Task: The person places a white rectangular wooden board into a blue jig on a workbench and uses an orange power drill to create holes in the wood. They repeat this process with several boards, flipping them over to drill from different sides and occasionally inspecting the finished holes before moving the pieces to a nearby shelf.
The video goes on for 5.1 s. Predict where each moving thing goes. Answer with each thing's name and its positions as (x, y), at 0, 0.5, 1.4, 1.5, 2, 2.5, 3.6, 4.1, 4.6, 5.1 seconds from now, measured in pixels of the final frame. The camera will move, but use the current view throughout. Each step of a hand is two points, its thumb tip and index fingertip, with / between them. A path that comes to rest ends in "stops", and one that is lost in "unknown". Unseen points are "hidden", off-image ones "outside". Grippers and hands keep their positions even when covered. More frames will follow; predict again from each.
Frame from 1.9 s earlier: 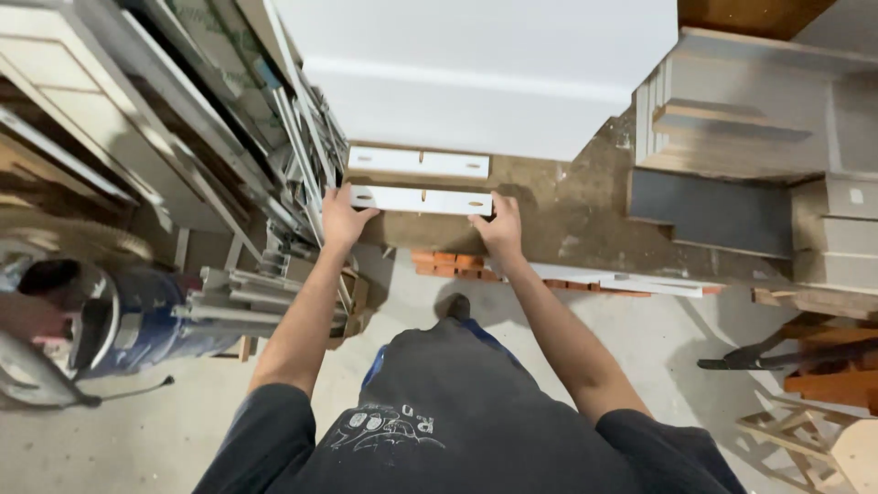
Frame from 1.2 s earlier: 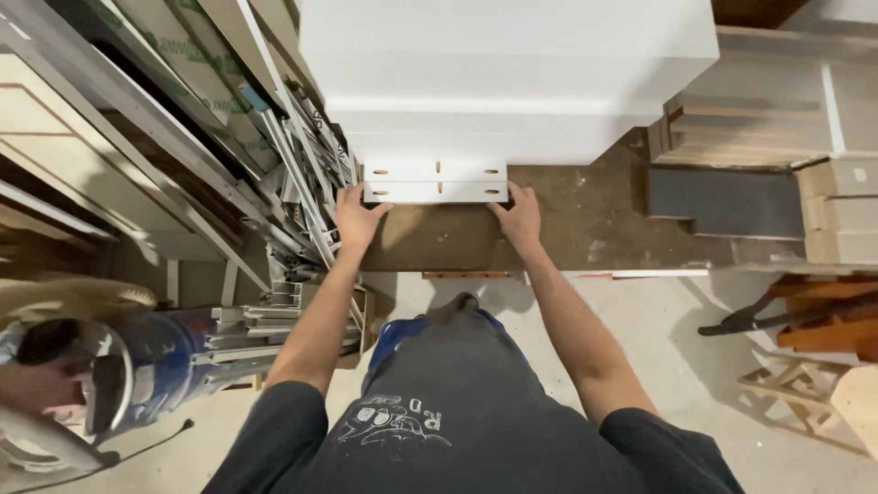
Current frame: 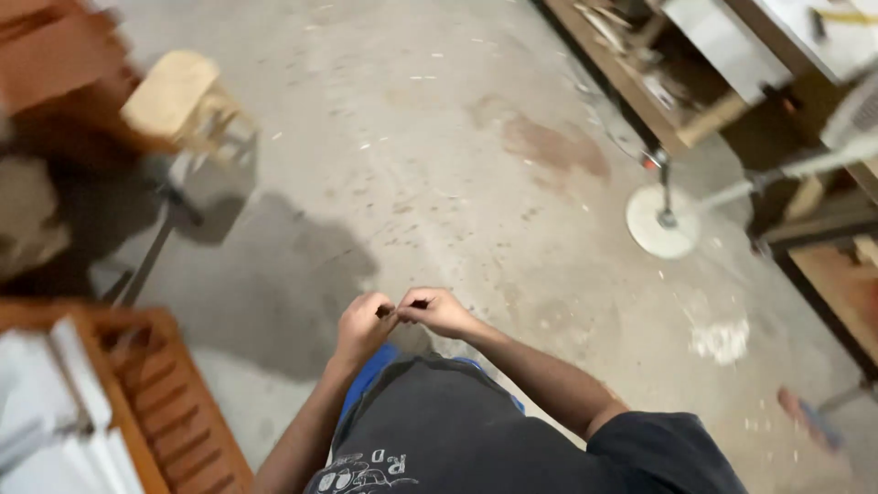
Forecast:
left hand: (396, 308)/(391, 311) (495, 110)/(481, 114) outside outside outside outside outside outside outside outside
right hand: (395, 310)/(396, 310) (535, 122)/(538, 123) outside outside outside outside outside outside outside outside

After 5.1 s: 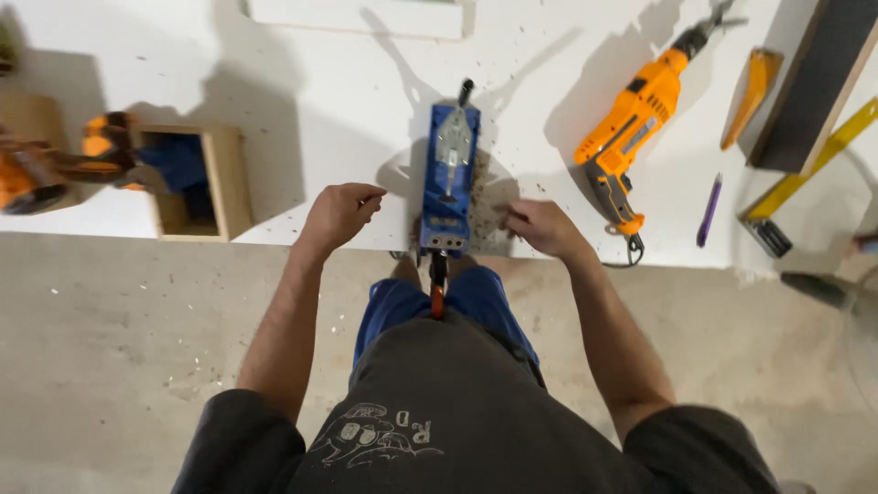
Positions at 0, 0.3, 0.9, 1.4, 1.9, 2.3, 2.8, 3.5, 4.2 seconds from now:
white wooden board: hidden hidden outside outside (344, 11) (328, 34) stops
left hand: (376, 203)/(383, 194) (327, 131)/(311, 138) outside outside (393, 34)/outside outside (228, 28)/outside (352, 219)/(362, 170) (195, 184)/(370, 146)
right hand: (505, 220)/(509, 225) (520, 210)/(515, 224) (522, 251)/(514, 260) (504, 260)/(500, 275) (506, 261)/(503, 267) (497, 266)/(494, 278) (499, 264)/(496, 256) (413, 348)/(396, 301) (380, 353)/(379, 320)

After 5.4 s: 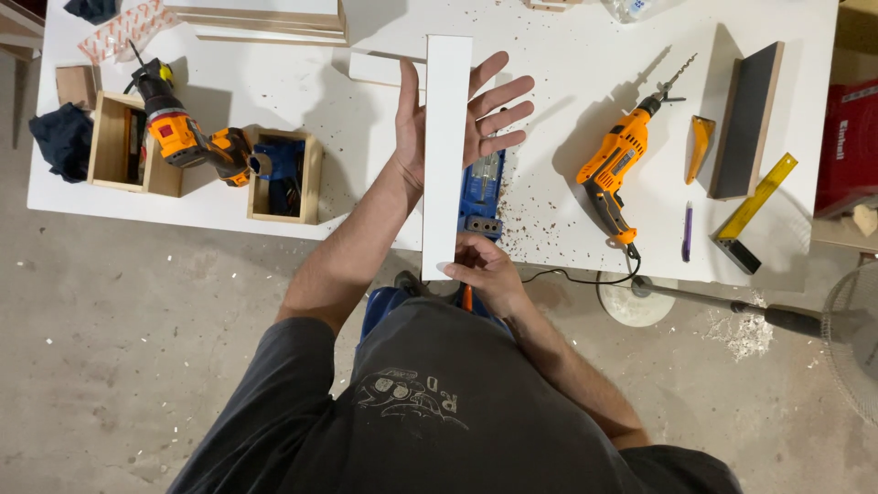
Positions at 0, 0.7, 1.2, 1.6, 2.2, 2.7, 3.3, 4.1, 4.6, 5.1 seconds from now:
white wooden board: (444, 156) (446, 147) (453, 163) (443, 152) (498, 167) (475, 200) (472, 16) outside hidden hidden
white wooden board: (254, 5) (254, 5) (254, 5) (254, 5) (254, 5) (254, 5) (254, 5) (254, 5) outside (461, 129)
left hand: (403, 62)/(505, 60) (451, 70)/(471, 71) (458, 86)/(468, 92) (435, 72)/(451, 75) (402, 149)/(409, 138) (394, 185)/(397, 164) (337, 96)/(366, 80) (325, 116)/(320, 136) outside (471, 163)/(496, 124)
right hand: (445, 268)/(448, 244) (452, 245)/(451, 228) (455, 215)/(450, 222) (453, 236)/(448, 230) (559, 191)/(579, 174) (534, 186)/(565, 170) (525, 109)/(560, 77) outside (502, 215)/(513, 206) (537, 159)/(559, 138)

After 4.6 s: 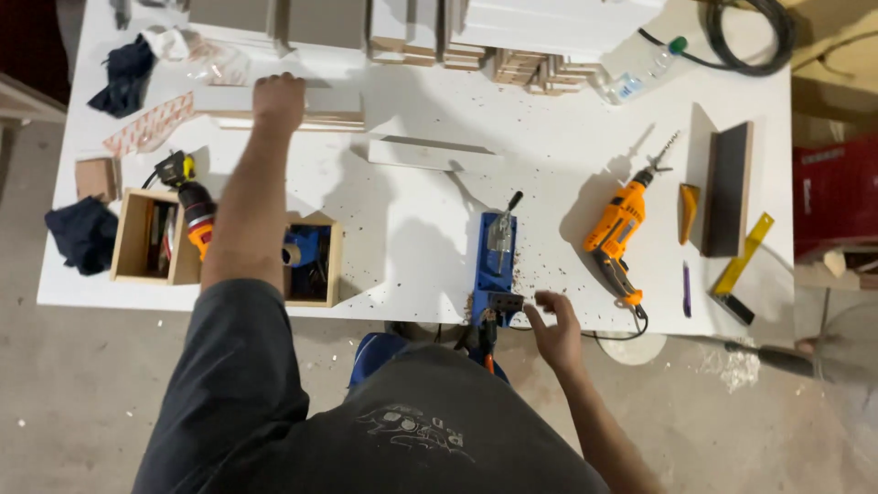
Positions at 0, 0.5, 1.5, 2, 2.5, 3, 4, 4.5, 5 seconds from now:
white wooden board: (277, 99) (499, 249) (568, 316) (574, 328) (565, 323) (578, 320) (546, 308) (556, 332) (539, 311)
left hand: (295, 99)/(299, 91) (499, 265)/(522, 232) (477, 310)/(464, 315) (458, 314)/(456, 329) (430, 286)/(437, 299) (452, 311)/(451, 273) (441, 304)/(432, 281) (423, 306)/(421, 291) (405, 280)/(409, 272)
right hand: (527, 308)/(535, 297) (562, 263)/(581, 243) (615, 301)/(636, 283) (639, 315)/(660, 285) (631, 333)/(664, 298) (637, 320)/(663, 291) (619, 312)/(626, 296) (645, 326)/(655, 304) (630, 316)/(643, 292)

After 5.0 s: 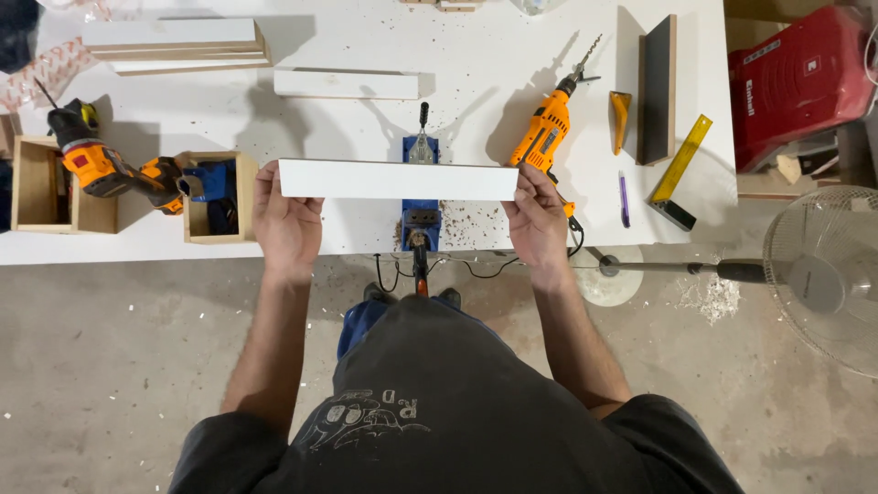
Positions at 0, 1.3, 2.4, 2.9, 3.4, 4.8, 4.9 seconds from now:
white wooden board: (399, 180) (438, 181) (406, 168) (412, 149) (420, 146) (421, 185) (421, 185)
left hand: (275, 174)/(278, 165) (340, 189)/(337, 199) (386, 201)/(386, 183) (400, 198)/(410, 182) (397, 203)/(410, 183) (416, 228)/(411, 199) (415, 228)/(412, 199)
right hand: (518, 194)/(526, 166) (541, 174)/(559, 156) (437, 192)/(445, 166) (429, 181)/(424, 169) (435, 193)/(422, 176) (426, 229)/(425, 191) (428, 228)/(425, 191)

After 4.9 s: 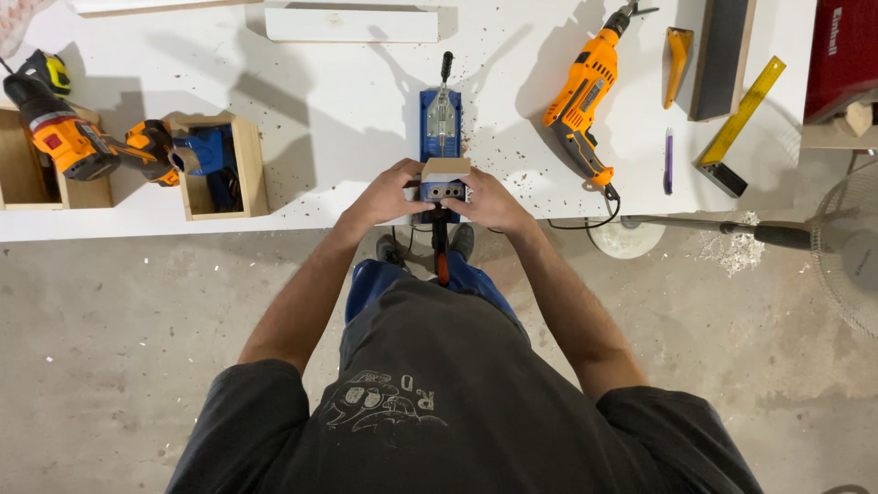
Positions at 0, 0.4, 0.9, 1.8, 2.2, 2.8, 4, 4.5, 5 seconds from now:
orange corded power drill: (583, 85) (583, 85) (583, 85) (583, 85) (587, 74) (593, 199) (534, 329) (515, 318) (504, 302)
jig toggle clamp lever with black grip: (446, 66) (446, 66) (446, 66) (437, 117) (442, 126) stops
left hand: (434, 206)/(430, 170) (435, 207)/(430, 171) (434, 208)/(431, 171) (435, 208)/(434, 171) (418, 217)/(405, 174) (548, 229)/(537, 202) (431, 220)/(429, 171) (437, 214)/(434, 175) (439, 213)/(437, 173)
right hand: (447, 202)/(445, 160) (445, 203)/(444, 161) (443, 201)/(462, 177) (409, 136)/(417, 139) (551, 88)/(617, 71) (576, 202)/(605, 182) (570, 427)/(597, 451) (550, 412)/(570, 413) (539, 392)/(565, 412)

